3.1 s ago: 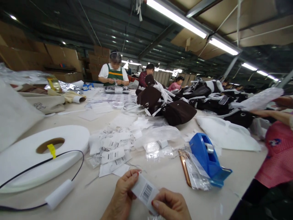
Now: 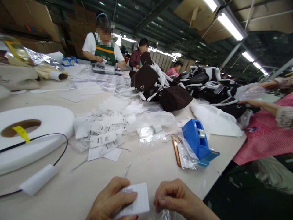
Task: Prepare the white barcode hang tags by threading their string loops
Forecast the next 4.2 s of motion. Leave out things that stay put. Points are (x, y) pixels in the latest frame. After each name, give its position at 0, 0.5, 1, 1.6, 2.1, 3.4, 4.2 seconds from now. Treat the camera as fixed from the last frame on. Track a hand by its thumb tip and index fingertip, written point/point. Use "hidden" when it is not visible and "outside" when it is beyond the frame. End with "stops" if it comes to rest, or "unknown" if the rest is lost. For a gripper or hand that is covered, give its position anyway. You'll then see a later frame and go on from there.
white barcode hang tag: hidden (133, 200) (133, 200) (133, 203) (134, 204) (137, 209) (138, 211)
small clear plastic bag: (163, 214) (152, 218) (149, 219) outside outside (156, 215) (158, 216)
right hand: (161, 201)/(157, 209) (156, 214)/outside (153, 217)/outside (151, 219)/outside (151, 219)/outside (152, 197)/(161, 211) (151, 195)/(157, 213)

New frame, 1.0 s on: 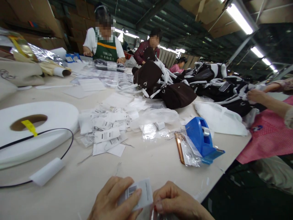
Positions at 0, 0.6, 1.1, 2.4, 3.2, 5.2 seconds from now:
white barcode hang tag: (138, 194) (138, 197) (139, 198) (142, 203) (143, 205) (143, 175)
small clear plastic bag: (153, 213) (150, 215) (150, 215) (160, 209) (162, 210) (157, 199)
left hand: (134, 200)/(139, 193) (135, 202)/(138, 195) (135, 203)/(140, 196) (138, 208)/(143, 202) (137, 207)/(145, 203) unknown
right hand: (157, 211)/(154, 216) (155, 212)/(153, 215) (156, 213)/(153, 217) (157, 192)/(164, 206) (156, 189)/(161, 207) (153, 174)/(145, 184)

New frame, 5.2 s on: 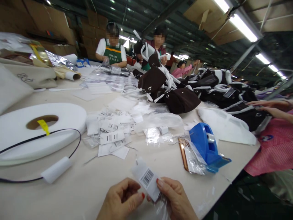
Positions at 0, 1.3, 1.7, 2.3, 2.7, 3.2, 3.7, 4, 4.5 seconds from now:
white barcode hang tag: (147, 179) (133, 182) (131, 180) (131, 181) (131, 181) (130, 181) (131, 180) stops
small clear plastic bag: (161, 205) (146, 208) (146, 208) (143, 210) (141, 212) (140, 212) (140, 211) (143, 207) (144, 207)
right hand: (157, 179)/(149, 189) (149, 181)/(139, 183) (147, 201)/(146, 185) (146, 197)/(144, 188) (146, 196)/(141, 201) (140, 201)/(133, 191) (139, 204)/(134, 206) (143, 197)/(145, 180) (144, 203)/(147, 182)

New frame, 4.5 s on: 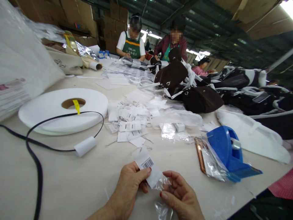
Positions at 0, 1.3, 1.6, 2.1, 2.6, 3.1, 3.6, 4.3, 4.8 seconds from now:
white barcode hang tag: (148, 167) (148, 166) (148, 166) (147, 166) (147, 166) (148, 167) (149, 167) (151, 170) (152, 173)
small clear plastic bag: (163, 197) (154, 199) (153, 200) (156, 199) (156, 202) (155, 205) (155, 206) (158, 208) (164, 211)
left hand: (153, 168)/(153, 173) (153, 170)/(155, 172) (152, 169)/(155, 172) (152, 167)/(152, 172) (152, 167)/(152, 172) (152, 169)/(152, 174) (153, 169)/(153, 174) (156, 173)/(156, 178) (156, 175)/(155, 181)
right hand: (163, 193)/(163, 175) (154, 187)/(148, 181) (153, 186)/(148, 189) (162, 189)/(164, 172) (163, 193)/(165, 176) (158, 191)/(159, 186) (161, 192)/(160, 196) (162, 191)/(161, 195) (165, 191)/(163, 195)

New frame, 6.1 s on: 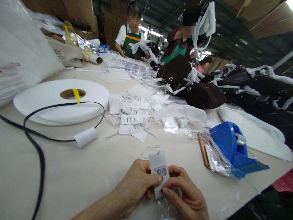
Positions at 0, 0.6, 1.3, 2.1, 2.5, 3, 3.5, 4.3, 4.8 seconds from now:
white barcode hang tag: (159, 174) (161, 176) (164, 186) (164, 183) (164, 187) (163, 185) (162, 181) (162, 174) (163, 174)
small clear plastic bag: (164, 207) (167, 212) (168, 219) (173, 218) (172, 219) (170, 216) (170, 214) (170, 204) (170, 203)
left hand: (163, 180)/(167, 184) (169, 184)/(169, 182) (170, 193)/(174, 195) (171, 191)/(172, 195) (171, 194)/(172, 197) (170, 193)/(172, 196) (171, 186)/(171, 191) (168, 178)/(168, 183) (162, 165)/(160, 173)
right hand: (166, 188)/(164, 192) (173, 198)/(171, 202) (175, 209)/(177, 211) (179, 207)/(181, 209) (181, 206)/(181, 209) (175, 200)/(176, 207) (177, 193)/(174, 189) (170, 187)/(170, 176) (168, 183)/(169, 174)

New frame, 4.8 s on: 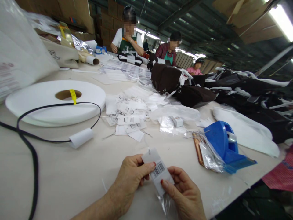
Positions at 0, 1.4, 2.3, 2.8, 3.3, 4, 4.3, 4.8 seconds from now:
white barcode hang tag: (158, 171) (159, 172) (158, 177) (158, 179) (156, 180) (156, 181) (157, 181) (156, 177)
small clear plastic bag: (165, 199) (169, 202) (168, 208) (165, 210) (164, 211) (163, 210) (163, 210) hidden
left hand: (157, 163)/(155, 171) (158, 164)/(160, 171) (159, 166)/(161, 175) (159, 169)/(160, 178) (159, 170)/(160, 179) (160, 172)/(159, 181) (159, 171)/(159, 179) (158, 168)/(158, 175)
right hand: (163, 180)/(165, 172) (171, 181)/(171, 169) (171, 187)/(166, 190) (169, 189)/(167, 196) (171, 192)/(166, 199) (167, 192)/(163, 199) (170, 189)/(165, 198) (159, 199)/(161, 205)

